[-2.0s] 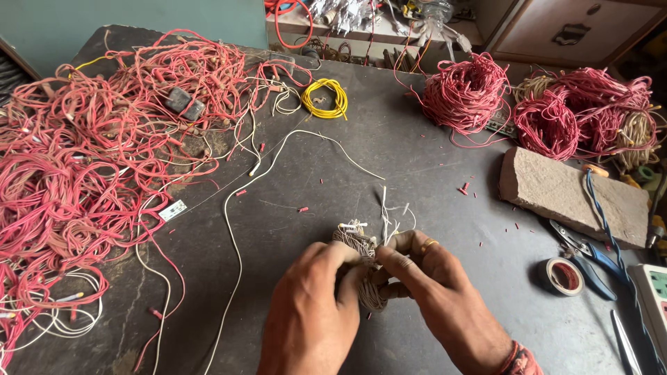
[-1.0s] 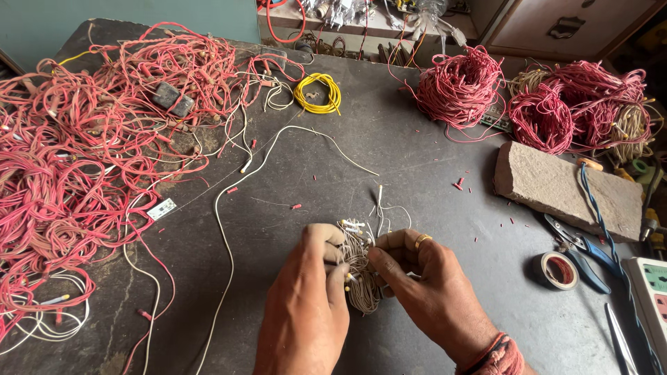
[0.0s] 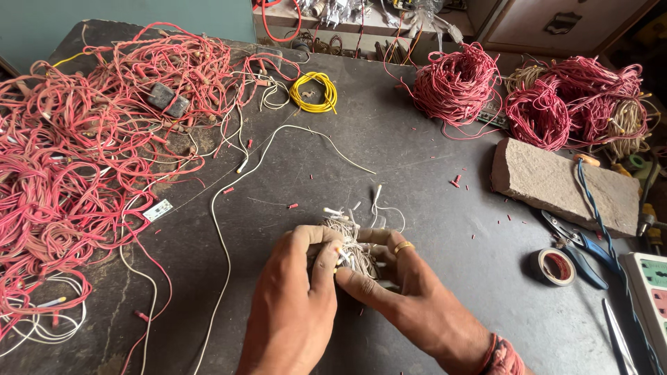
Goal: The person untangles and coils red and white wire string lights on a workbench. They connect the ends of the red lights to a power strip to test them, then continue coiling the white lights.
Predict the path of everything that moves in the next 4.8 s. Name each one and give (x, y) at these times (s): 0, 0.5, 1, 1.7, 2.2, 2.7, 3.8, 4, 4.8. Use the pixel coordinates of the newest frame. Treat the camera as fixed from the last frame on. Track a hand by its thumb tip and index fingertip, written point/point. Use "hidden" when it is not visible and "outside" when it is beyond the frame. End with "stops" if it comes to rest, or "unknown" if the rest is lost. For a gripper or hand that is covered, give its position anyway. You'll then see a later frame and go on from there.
bundle of white string lights: (352, 252) (359, 239) (378, 229) (416, 197) (342, 242) (327, 265) (236, 215) (251, 210) (296, 232)
left hand: (332, 245)/(326, 234) (333, 230)/(331, 220) (303, 218)/(316, 223) (331, 248)/(306, 263) (325, 217)/(341, 227) (326, 233)/(331, 220) (221, 198)/(223, 188) (204, 200)/(229, 193) (296, 224)/(278, 201)
right hand: (351, 269)/(352, 235) (387, 239)/(362, 229) (416, 232)/(383, 243) (433, 227)/(419, 219) (394, 251)/(367, 246) (366, 281)/(357, 244) (413, 298)/(418, 307) (381, 348)/(380, 350) (543, 181)/(555, 210)

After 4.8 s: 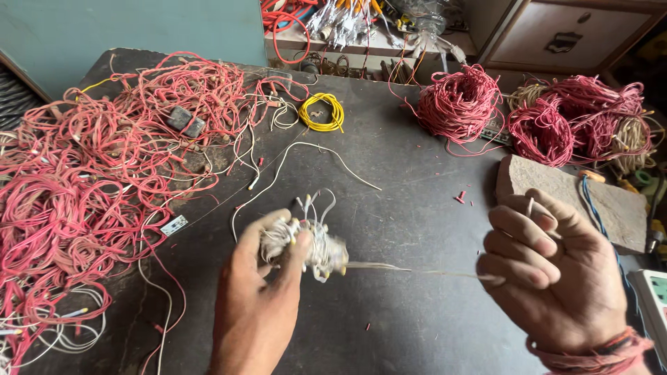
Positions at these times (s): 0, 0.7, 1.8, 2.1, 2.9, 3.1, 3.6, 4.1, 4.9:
bundle of white string lights: (304, 247) (329, 278) (345, 298) (289, 239) (326, 239) (336, 250) (327, 245) (334, 252) (385, 218)
left hand: (304, 238)/(288, 216) (341, 264)/(322, 262) (315, 256)/(320, 276) (279, 223)/(270, 230) (309, 226)/(309, 225) (315, 235)/(319, 235) (304, 225)/(309, 240) (316, 230)/(315, 250) (351, 270)/(336, 282)
right hand: (544, 198)/(556, 227) (502, 217)/(460, 210) (459, 222)/(474, 244) (563, 188)/(553, 225) (408, 276)/(410, 206) (382, 268)/(377, 270) (376, 316)/(384, 329) (386, 305)/(387, 292) (415, 233)/(407, 254)

